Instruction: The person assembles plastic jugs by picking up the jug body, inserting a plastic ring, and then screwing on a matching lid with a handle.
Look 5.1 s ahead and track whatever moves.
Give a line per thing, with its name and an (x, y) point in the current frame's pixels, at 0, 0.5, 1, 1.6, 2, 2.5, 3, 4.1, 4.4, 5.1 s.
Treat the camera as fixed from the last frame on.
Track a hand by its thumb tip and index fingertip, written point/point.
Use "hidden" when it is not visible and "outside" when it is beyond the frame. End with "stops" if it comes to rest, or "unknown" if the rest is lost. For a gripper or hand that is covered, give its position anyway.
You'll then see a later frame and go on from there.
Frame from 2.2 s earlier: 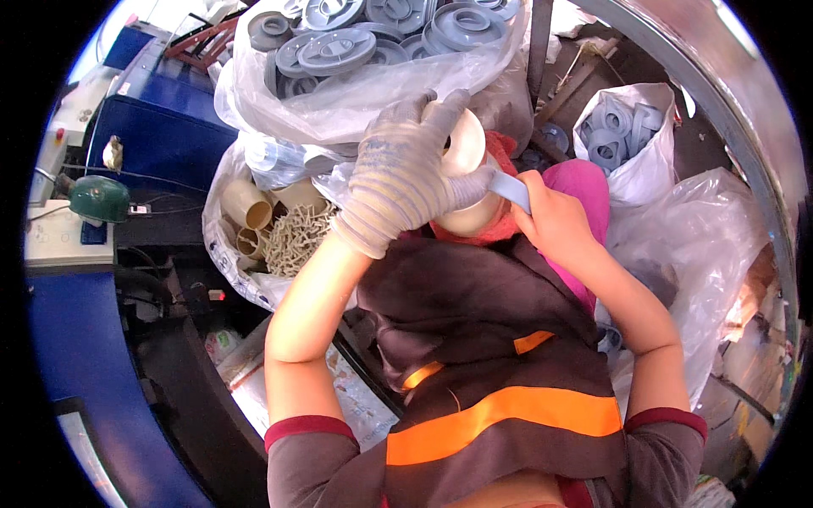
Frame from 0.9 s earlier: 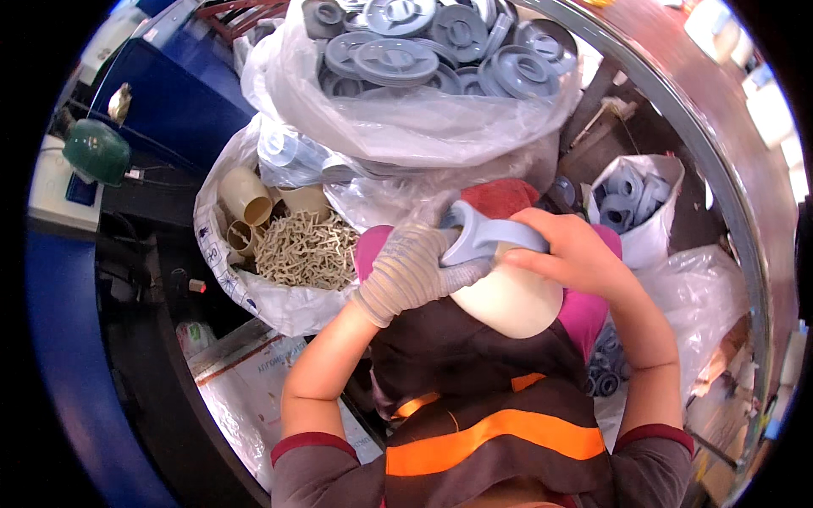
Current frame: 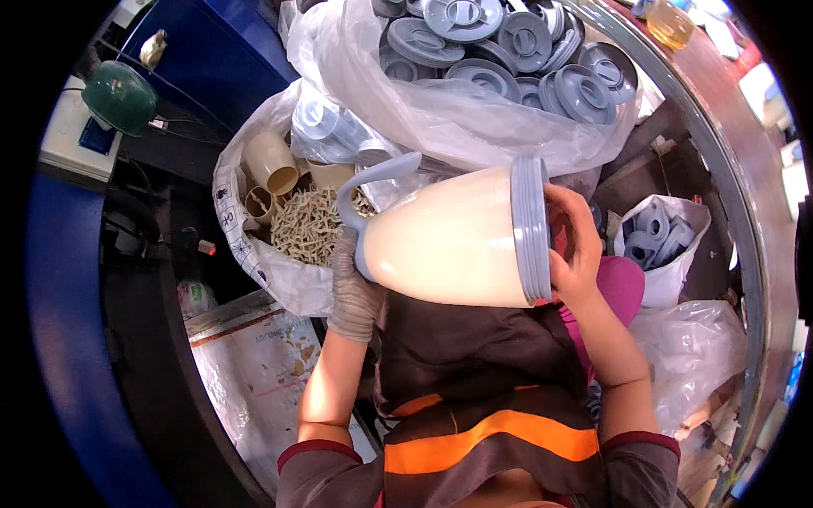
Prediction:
cream jug with grey-blue handle: (438, 241) (455, 263) (485, 279) (777, 168) hidden hidden hidden hidden hidden hidden
grey round jug base: (533, 230) (553, 282) (577, 321) (770, 263) hidden hidden hidden hidden hidden hidden
left hand: (344, 233)/(374, 219) (364, 239)/(394, 231) (421, 251)/(416, 203) (515, 254)/(513, 218) (509, 258)/(508, 224) (509, 258)/(509, 228) (507, 253)/(507, 230) (507, 247)/(504, 227) stops
right hand: (534, 257)/(545, 192) (546, 307)/(566, 243) (594, 253)/(572, 249) unknown

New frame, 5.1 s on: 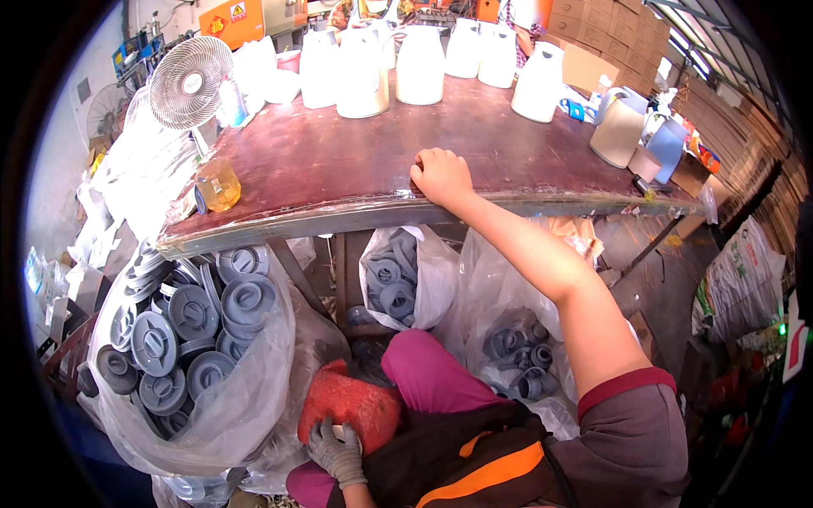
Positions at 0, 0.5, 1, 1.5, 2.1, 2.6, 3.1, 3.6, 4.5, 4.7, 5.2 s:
left hand: (347, 428)/(328, 422) (346, 427)/(327, 420) (345, 425)/(327, 419) (346, 423)/(328, 417) (360, 435)/(324, 412) (295, 493)/(277, 490) outside outside outside outside outside
right hand: (416, 167)/(424, 165) (415, 166)/(423, 164) (415, 166)/(422, 162) (416, 164)/(422, 161) (411, 164)/(417, 161) (410, 166)/(407, 151) (379, 329)/(367, 320) (376, 391)/(365, 388) outside/(430, 507) outside outside/(421, 497)

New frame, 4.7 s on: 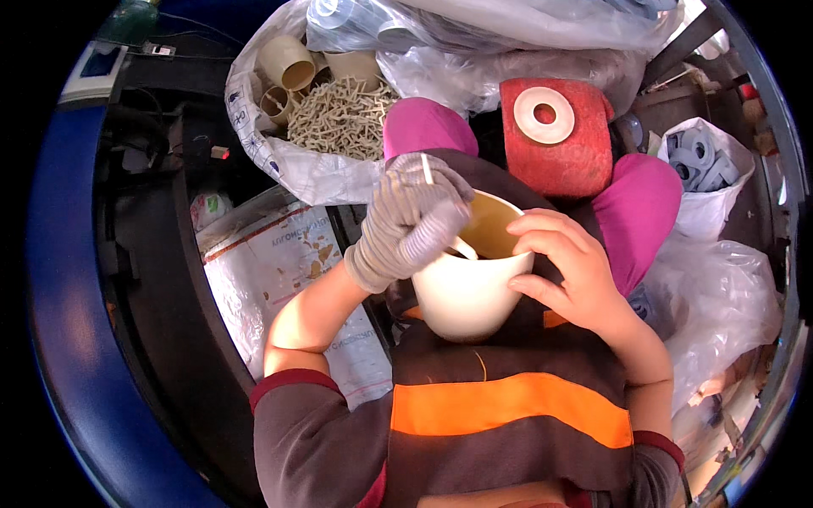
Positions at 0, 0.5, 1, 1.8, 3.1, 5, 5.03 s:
cream jug body: (470, 269) (483, 247) (521, 255) (542, 256) (529, 249) (552, 263) (555, 262)
grey-blue jug top with handle: hidden hidden hidden hidden (569, 177) (581, 194) (585, 195)
left hand: (447, 214)/(440, 217) (451, 200)/(454, 167) (521, 170)/(528, 176) (543, 176)/(547, 175) (516, 136)/(548, 144) (567, 139)/(585, 122) (580, 148)/(586, 107)
right hand: (517, 285)/(527, 253) (534, 259)/(549, 222) (627, 290)/(628, 290) (600, 306)/(602, 313) (631, 231)/(634, 195) (634, 210)/(627, 235) (637, 212)/(629, 237)

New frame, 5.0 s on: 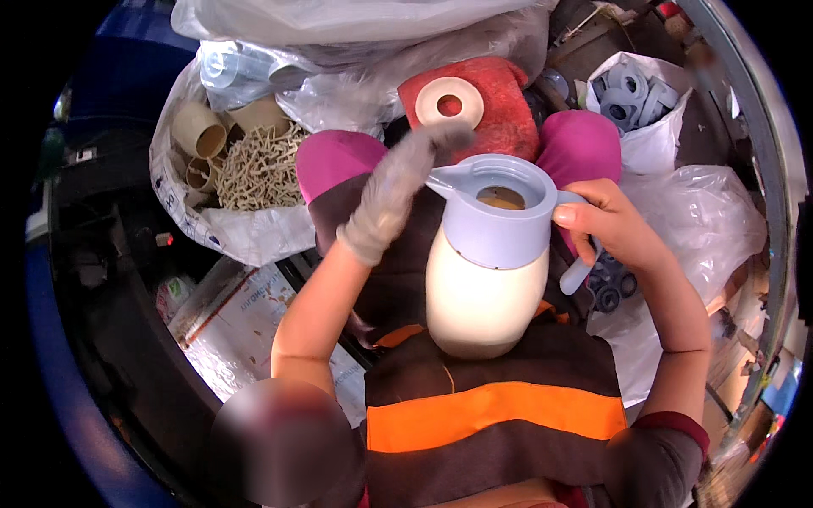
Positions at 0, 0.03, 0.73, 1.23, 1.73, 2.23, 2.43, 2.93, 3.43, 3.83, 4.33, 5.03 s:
cream plastic ring: (448, 104) (448, 104) (483, 26) (526, 17) (514, 60) (423, 78) (444, 126) (431, 123) stops
cream jug body: (485, 292) (488, 290) (486, 137) (484, 137) (485, 141) (526, 141) (525, 165) (444, 170) (344, 143) (319, 150) (341, 159) (426, 226)
grey-blue jug top with handle: (498, 210) (503, 209) (493, 92) (474, 88) (526, 106) (613, 75) (582, 89) (361, 130) (249, 185) (236, 208) (267, 191) (299, 183)
grey round jug base: hidden hidden outside outside outside outside outside outside outside (339, 1) (443, 115) (537, 261)
left hand: (458, 166)/(484, 126) (481, 164)/(483, 107) (508, 64)/outside (569, 62)/outside (540, 91)/(558, 11) (455, 98)/(427, 41) (465, 107)/(450, 74) (360, 131)/(369, 126) (226, 188)/(252, 162) (213, 217)/(237, 183) (246, 191)/(283, 159) (276, 172)/(307, 144)
right hand: (562, 211)/(563, 234) (566, 212)/(566, 235) (516, 123)/(517, 84) (536, 136)/(553, 119) (538, 139)/(555, 115) (641, 136)/(635, 124) (633, 143)/(625, 131) (473, 1)/(473, 12) outside outside (461, 165)/(446, 66) (522, 120)/(494, 142)

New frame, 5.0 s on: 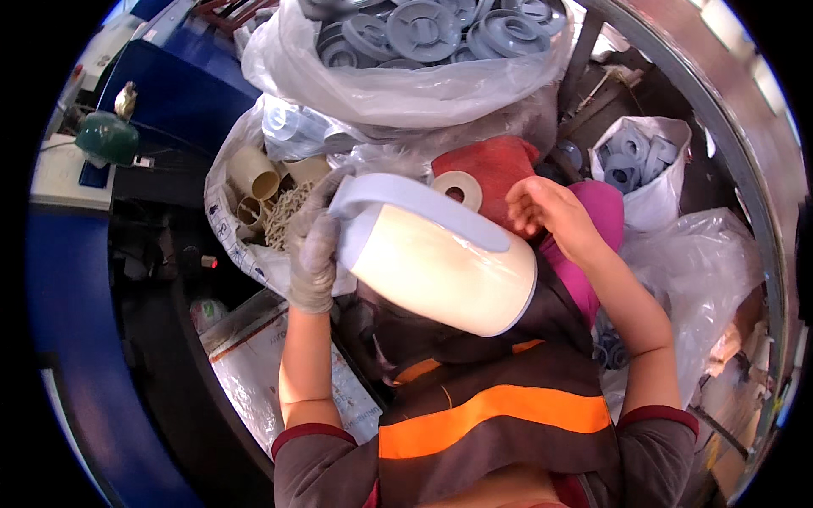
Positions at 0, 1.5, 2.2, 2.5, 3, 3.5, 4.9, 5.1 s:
cream jug body: hidden hidden hidden (239, 384) (265, 361) (255, 329) (467, 311) (498, 311)
left hand: (342, 218)/(363, 202) (443, 227)/(451, 233) (422, 216)/(435, 219) (274, 239)/(283, 235) (275, 357)/(257, 346) (219, 355)/(226, 349) (408, 259)/(420, 258) (419, 255)/(442, 244)
right hand: (521, 191)/(501, 209) (669, 124)/(669, 111) (618, 344)/(620, 345) (638, 296)/(633, 297) (628, 192)/(623, 184) (602, 199)/(597, 193) (588, 240)/(587, 224) (637, 263)/(631, 262)

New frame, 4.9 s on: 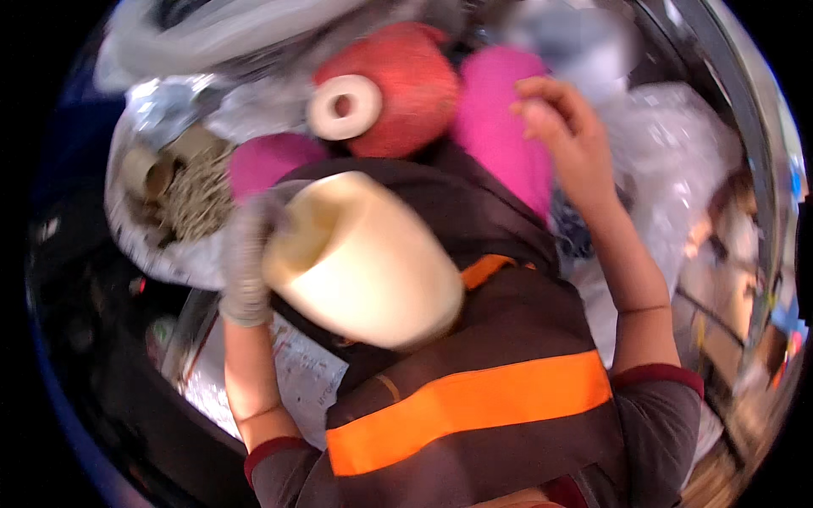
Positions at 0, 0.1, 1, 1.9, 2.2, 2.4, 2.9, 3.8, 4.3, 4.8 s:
cream jug body: (365, 263) (409, 253) (521, 220) (373, 272) (334, 275) (337, 271) (353, 272) (307, 286) (308, 280) (343, 273)
grey-blue jug top with handle: hidden hidden (566, 201) (554, 174) (457, 162) (462, 153) (364, 172) (356, 129) (353, 136) (358, 157)
left hand: (287, 207)/(306, 198) (297, 197)/(326, 171) (346, 148)/(377, 141) (376, 128)/(419, 97) (350, 132)/(379, 128) (356, 128)/(385, 128) (342, 146)/(365, 123) (292, 143)/(337, 122) (281, 140)/(340, 113) (324, 176)/(362, 133)
right hand: (527, 118)/(522, 98) (593, 143)/(584, 142) (577, 191)/(577, 190) (562, 66)/(532, 87) (395, 74)/(400, 110) (431, 7)/(408, 13) (393, 215)/(349, 134) (402, 102)/(408, 104) (393, 108)/(409, 107) (411, 130)/(413, 114)

